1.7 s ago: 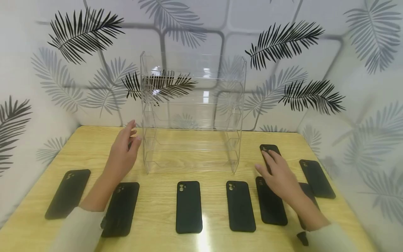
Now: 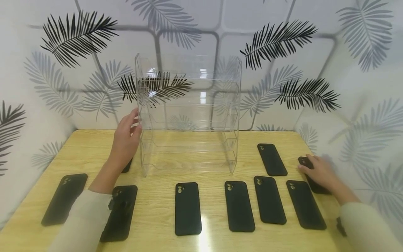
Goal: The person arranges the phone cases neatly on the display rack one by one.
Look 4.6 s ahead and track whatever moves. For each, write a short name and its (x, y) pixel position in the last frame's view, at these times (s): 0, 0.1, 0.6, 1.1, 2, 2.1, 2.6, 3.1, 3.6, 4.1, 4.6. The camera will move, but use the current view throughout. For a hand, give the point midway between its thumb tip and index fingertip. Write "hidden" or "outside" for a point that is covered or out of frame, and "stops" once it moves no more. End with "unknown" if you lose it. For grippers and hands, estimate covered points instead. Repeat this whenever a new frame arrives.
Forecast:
black phone case: (315, 175) (315, 175) (317, 176) (318, 171) (292, 136) (288, 131) (269, 110) (249, 88) (224, 70) (213, 73) (213, 72)
right hand: (296, 157) (296, 157) (298, 158) (300, 152) (284, 118) (279, 114) (264, 94) (245, 73) (223, 56) (210, 59) (209, 59)

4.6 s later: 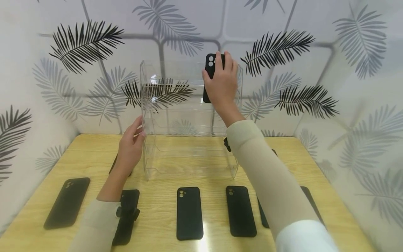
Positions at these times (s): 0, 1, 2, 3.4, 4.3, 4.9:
right hand: (211, 66) (208, 72) (219, 82) (279, 165) (285, 184) (286, 185)

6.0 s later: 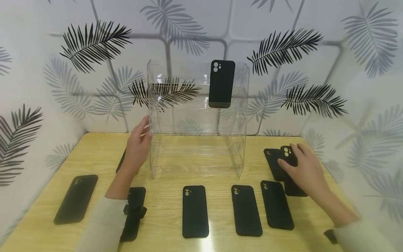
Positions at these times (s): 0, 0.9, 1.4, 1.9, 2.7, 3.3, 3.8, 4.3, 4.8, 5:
black phone case: (293, 171) (261, 144) (239, 127) (217, 107) (199, 78) (197, 80) (196, 77) (197, 81) (197, 83) (200, 83)
right hand: (279, 150) (249, 127) (229, 111) (210, 91) (196, 64) (192, 67) (191, 63) (192, 67) (193, 70) (195, 70)

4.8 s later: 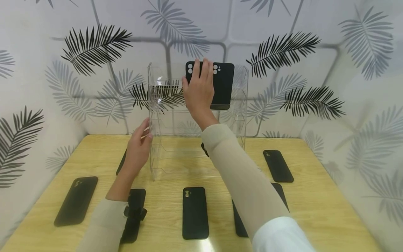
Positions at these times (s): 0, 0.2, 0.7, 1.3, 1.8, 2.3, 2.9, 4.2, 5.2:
right hand: (193, 73) (194, 72) (194, 73) (195, 73) (197, 81) (213, 114) (248, 138) (264, 152) (268, 148)

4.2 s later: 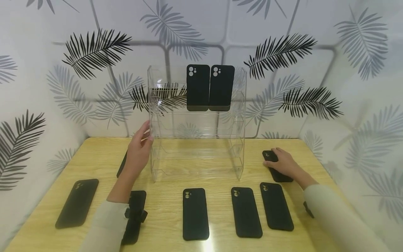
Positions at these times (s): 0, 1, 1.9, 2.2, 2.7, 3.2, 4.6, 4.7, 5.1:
black phone case: (278, 166) (279, 163) (279, 154) (277, 153) (270, 148) (263, 139) (211, 111) (207, 107) (193, 94)
right hand: (264, 152) (267, 149) (269, 141) (267, 139) (262, 134) (254, 127) (206, 97) (203, 94) (191, 81)

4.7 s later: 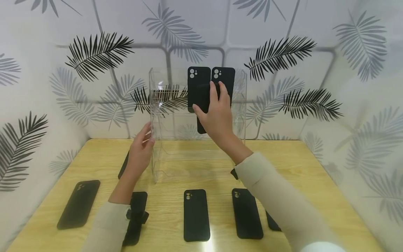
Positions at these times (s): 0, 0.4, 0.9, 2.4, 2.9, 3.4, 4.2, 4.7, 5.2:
black phone case: (208, 109) (194, 95) (181, 83) (174, 88) stops
right hand: (203, 96) (192, 83) (179, 71) (171, 77) (174, 77) (175, 77) (186, 92) (212, 123) (242, 149)

